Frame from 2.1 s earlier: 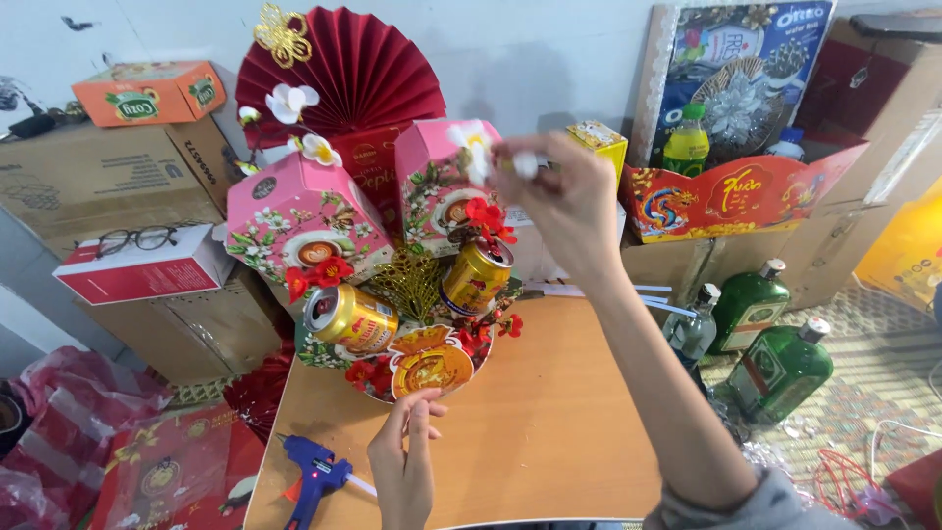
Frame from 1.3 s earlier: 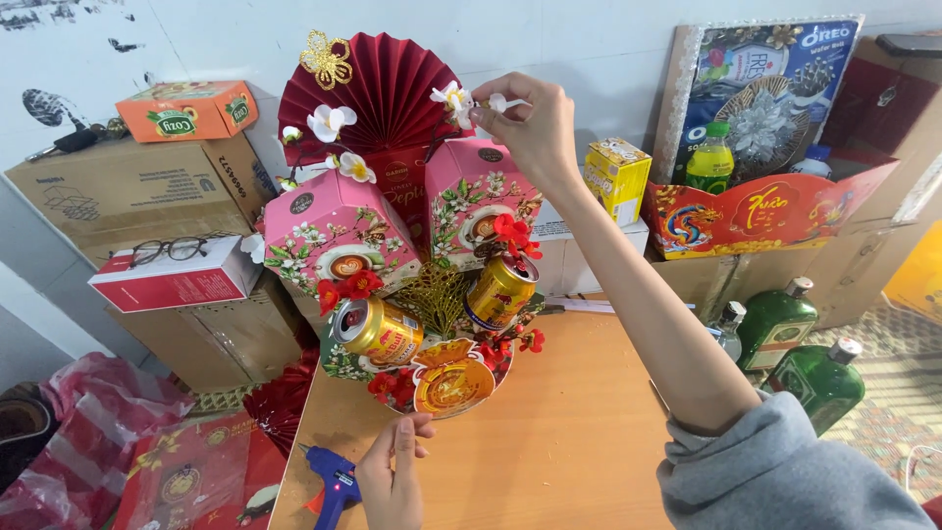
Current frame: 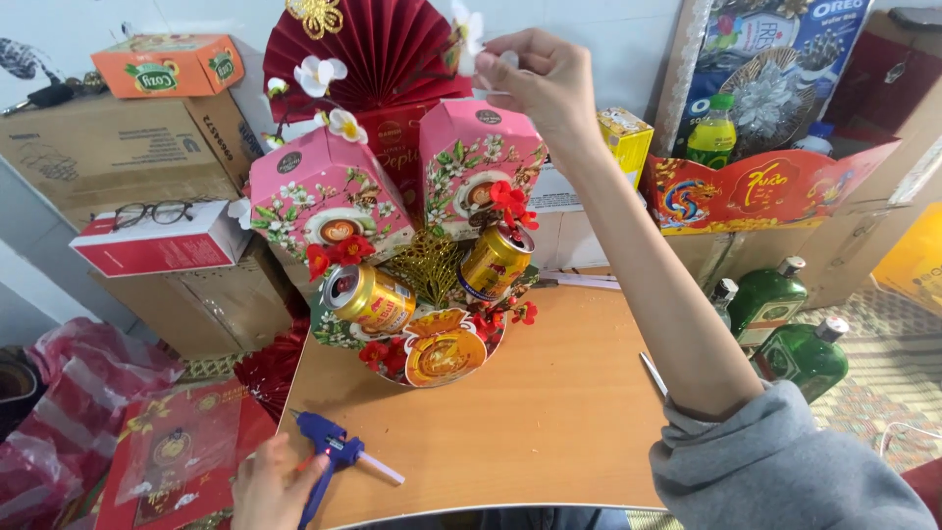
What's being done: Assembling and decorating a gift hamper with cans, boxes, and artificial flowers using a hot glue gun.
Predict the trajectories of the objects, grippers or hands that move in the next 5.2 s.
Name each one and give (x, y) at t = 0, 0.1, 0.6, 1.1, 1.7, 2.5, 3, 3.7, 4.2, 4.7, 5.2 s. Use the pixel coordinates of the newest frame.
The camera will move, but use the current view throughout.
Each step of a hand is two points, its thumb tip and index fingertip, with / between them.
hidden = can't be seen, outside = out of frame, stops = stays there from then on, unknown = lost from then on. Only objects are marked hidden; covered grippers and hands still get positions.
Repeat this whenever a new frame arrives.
white artificial blossom sprig: (465, 44) (470, 43) (537, 190) (549, 291) (529, 376) (528, 395) (525, 395) (522, 400) (544, 379) (561, 329) (563, 245)
blue hot glue gun: (330, 445) (327, 445) (345, 437) (389, 409) (458, 404) (470, 403) (468, 406) (460, 401) (407, 430) (352, 428) (351, 435)
left hand: (326, 463)/(283, 441) (342, 484)/(295, 461) (344, 473)/(315, 448) (389, 436)/(394, 416) (456, 429)/(461, 422) (474, 426)/(472, 434) (474, 425)/(469, 439) (472, 422)/(464, 434) (416, 473)/(383, 439) (360, 462)/(332, 442) (354, 464)/(321, 435)
right hand: (481, 64)/(486, 48) (488, 70)/(493, 57) (548, 213)/(559, 211) (569, 294)/(577, 313) (554, 380)/(542, 390) (548, 398)/(535, 402) (545, 400)/(532, 402) (541, 404)/(524, 401) (559, 386)/(547, 370) (577, 348)/(574, 309) (577, 260)/(584, 240)

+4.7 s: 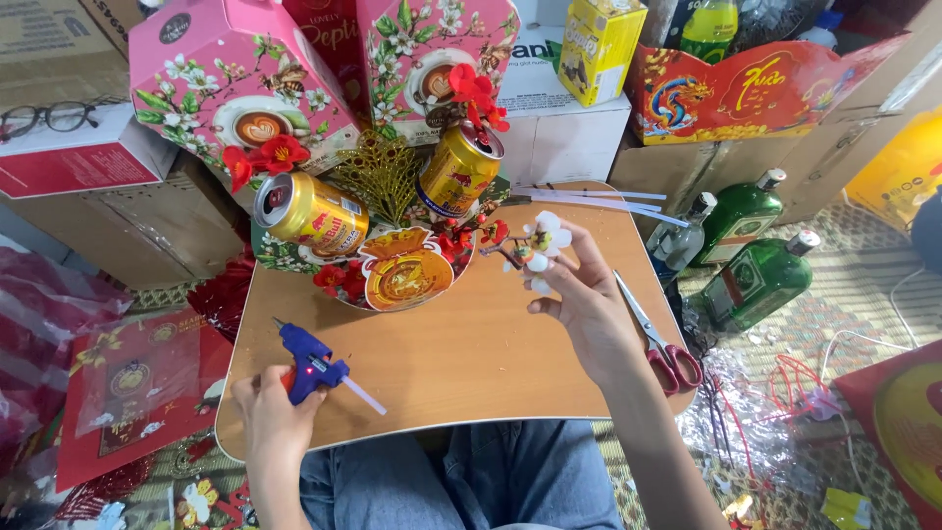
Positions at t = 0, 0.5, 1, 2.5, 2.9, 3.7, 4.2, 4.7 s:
white artificial blossom sprig: (533, 246) (535, 136) outside outside outside outside outside outside
blue hot glue gun: (309, 362) (311, 369) (287, 384) stops
left hand: (322, 395)/(290, 376) (316, 397)/(278, 370) (223, 217)/(202, 172) outside outside outside stops
right hand: (550, 266)/(548, 223) (550, 155)/(561, 129) outside outside outside outside outside outside

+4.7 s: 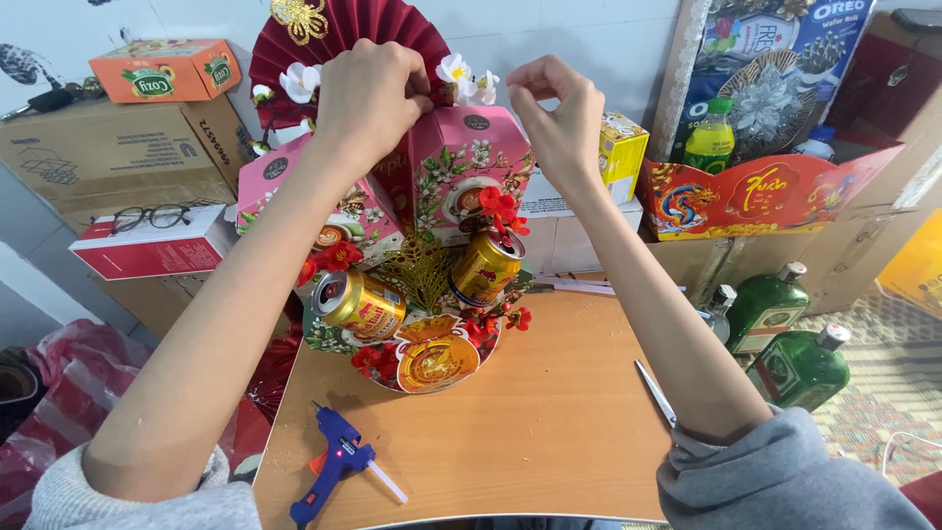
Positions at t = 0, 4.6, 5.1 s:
left hand: (422, 97)/(421, 87) (406, 105)/(408, 116) (406, 106)/(406, 101)

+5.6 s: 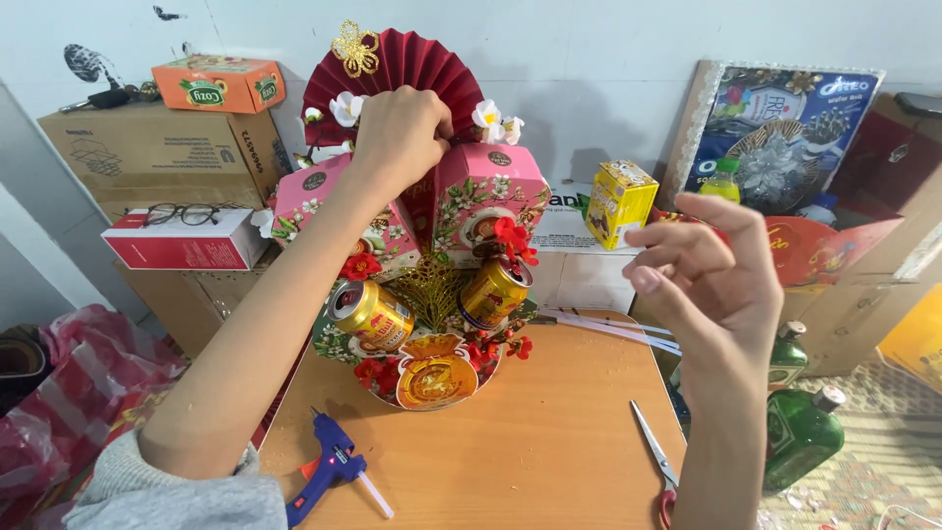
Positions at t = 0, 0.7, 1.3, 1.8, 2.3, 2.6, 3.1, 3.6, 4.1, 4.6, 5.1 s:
right hand: (636, 281)/(686, 201) (643, 298)/(670, 244) (650, 308)/(666, 268) (643, 310)/(653, 275) (633, 311)/(639, 285) (632, 311)/(638, 286) (675, 310)/(680, 295) (694, 316)/(693, 306) (682, 318)/(682, 306) (678, 318)/(679, 309) (709, 318)/(708, 326)

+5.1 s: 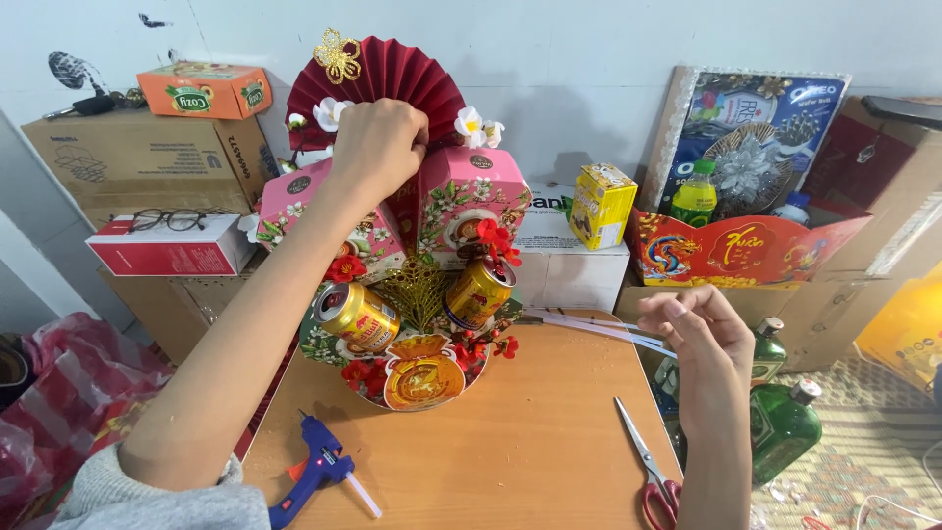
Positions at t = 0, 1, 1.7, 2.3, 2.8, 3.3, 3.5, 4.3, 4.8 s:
left hand: (411, 141)/(414, 141) (422, 141)/(417, 139) (422, 140)/(417, 144) (421, 141)/(417, 144) (418, 141)/(415, 144) (403, 147)/(409, 146) (406, 144)/(404, 146) (275, 427)/(275, 429) (181, 497)/(183, 502)
right hand: (680, 307)/(679, 315) (755, 341)/(751, 336) (733, 332)/(729, 333) (720, 331)/(716, 335) (726, 334)/(720, 335) (738, 341)/(733, 343) (732, 350)/(726, 347) (619, 431)/(628, 430) (612, 438)/(620, 451)

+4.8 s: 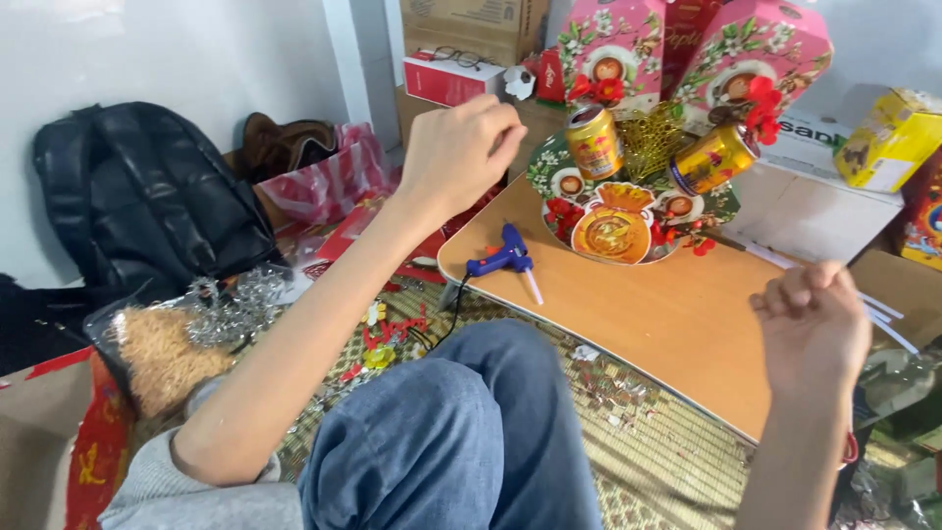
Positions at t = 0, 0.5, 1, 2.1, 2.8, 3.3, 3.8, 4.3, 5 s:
yellow-green flower cutout: hidden (342, 314) (342, 314) (342, 314) (314, 276) (433, 253) (487, 292) (609, 317) (614, 258)
small red ornament: hidden hidden hidden hidden hidden (282, 247) (282, 247) (297, 277) (310, 303)
left hand: (513, 126)/(506, 138) (385, 163)/(380, 166) (203, 166)/(198, 173) (320, 305)/(322, 295) (309, 271)/(305, 270) (410, 238)/(397, 221) (443, 257)/(446, 249) (300, 302)/(292, 289) (310, 313)/(309, 299)
right hand: (815, 281)/(823, 284) (527, 141)/(528, 166) (400, 221)/(409, 212) (450, 243)/(456, 230) (464, 234)/(470, 230) (451, 244)/(451, 214) (483, 273)/(475, 262) (598, 288)/(578, 284) (605, 235)/(596, 219)

